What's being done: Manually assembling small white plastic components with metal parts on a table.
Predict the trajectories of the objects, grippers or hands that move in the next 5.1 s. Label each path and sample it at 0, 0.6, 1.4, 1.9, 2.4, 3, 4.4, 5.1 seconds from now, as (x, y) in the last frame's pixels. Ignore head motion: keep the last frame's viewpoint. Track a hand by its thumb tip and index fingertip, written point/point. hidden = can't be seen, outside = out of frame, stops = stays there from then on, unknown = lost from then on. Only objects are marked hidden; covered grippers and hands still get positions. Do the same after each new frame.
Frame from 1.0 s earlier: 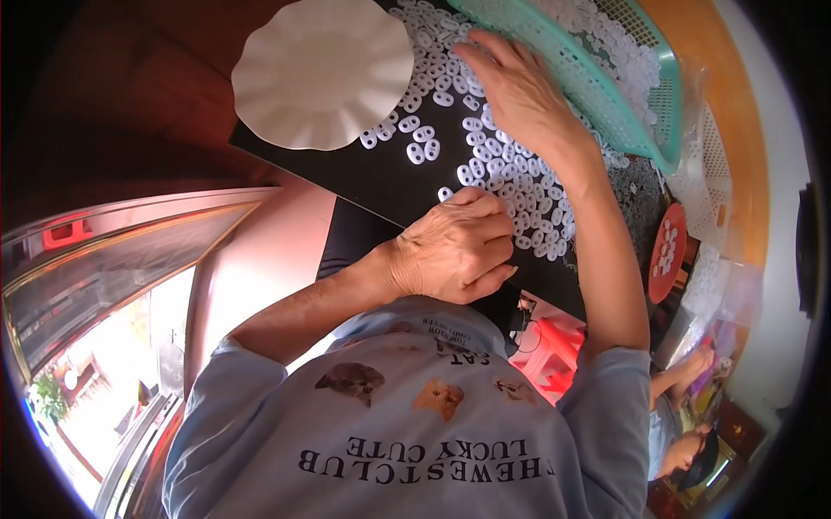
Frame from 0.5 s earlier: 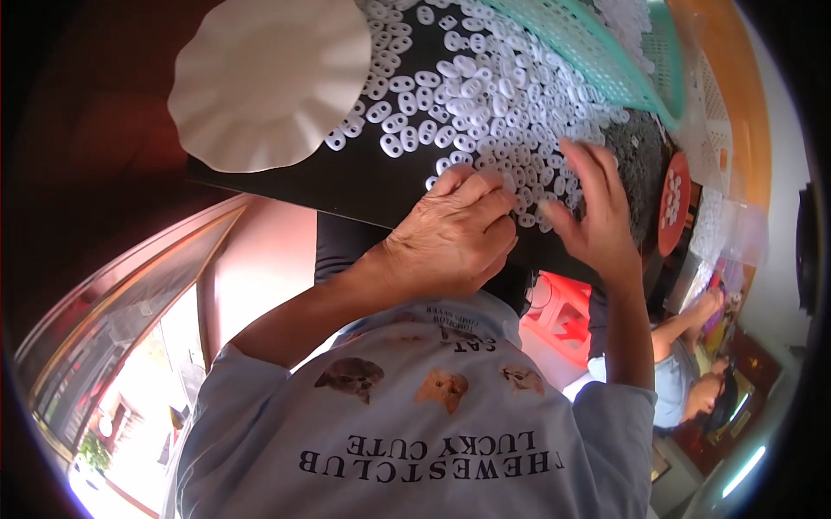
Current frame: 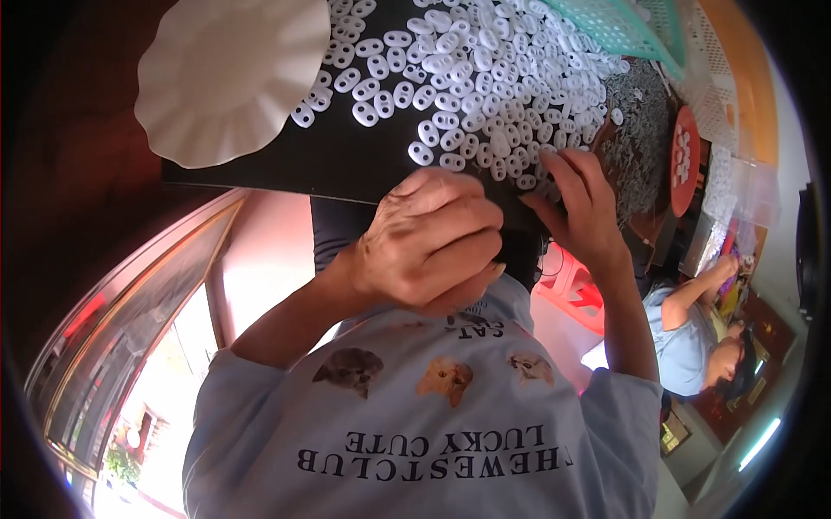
white oval two-hole plastic piece: hidden (556, 192) (486, 223) (448, 241) stops
white oval two-hole plastic piece: hidden (543, 180) (480, 233) (463, 228) (459, 228) (457, 227) (463, 223) (467, 227)
white oval two-hole plastic piece: hidden hidden hidden hidden hidden (506, 169) (460, 215) (453, 217)
white oval two-hole plastic piece: hidden hidden hidden hidden hidden hidden (512, 185) (474, 191)
left hand: (479, 257)/(491, 238) (484, 235)/(486, 250) (456, 204)/(494, 212) (459, 207)/(493, 220) (455, 207)/(486, 220) (451, 204)/(481, 219) (441, 196)/(479, 206) (446, 199)/(486, 209)
right hand: (531, 195)/(545, 154) (560, 198)/(574, 171) (503, 237)/(498, 224) (526, 203)/(518, 183) (482, 201)/(469, 177) (541, 212)/(532, 190) (488, 241)/(478, 215) (490, 228)/(486, 192)

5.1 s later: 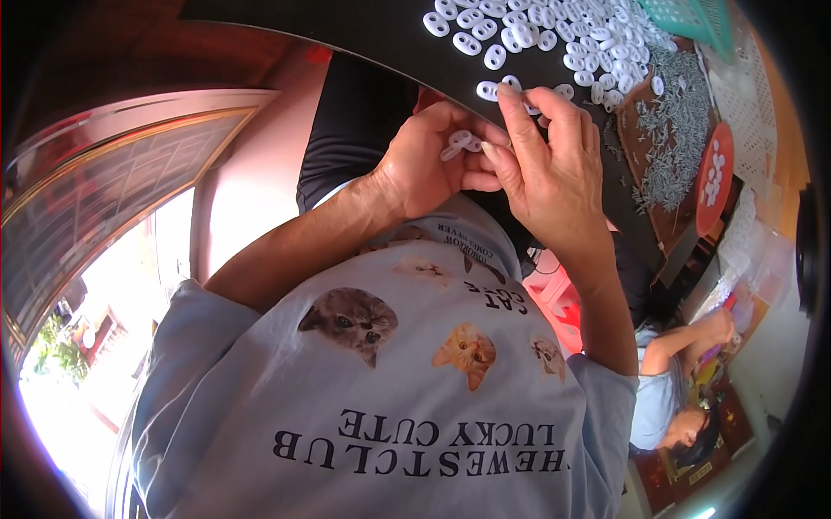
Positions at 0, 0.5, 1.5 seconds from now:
white oval two-hole plastic piece: (490, 91) (463, 128) hidden
left hand: (456, 108)/(499, 131) (457, 109)/(496, 135) (444, 102)/(483, 123)
right hand: (499, 142)/(503, 92) (528, 141)/(540, 98) (479, 111)/(483, 56)

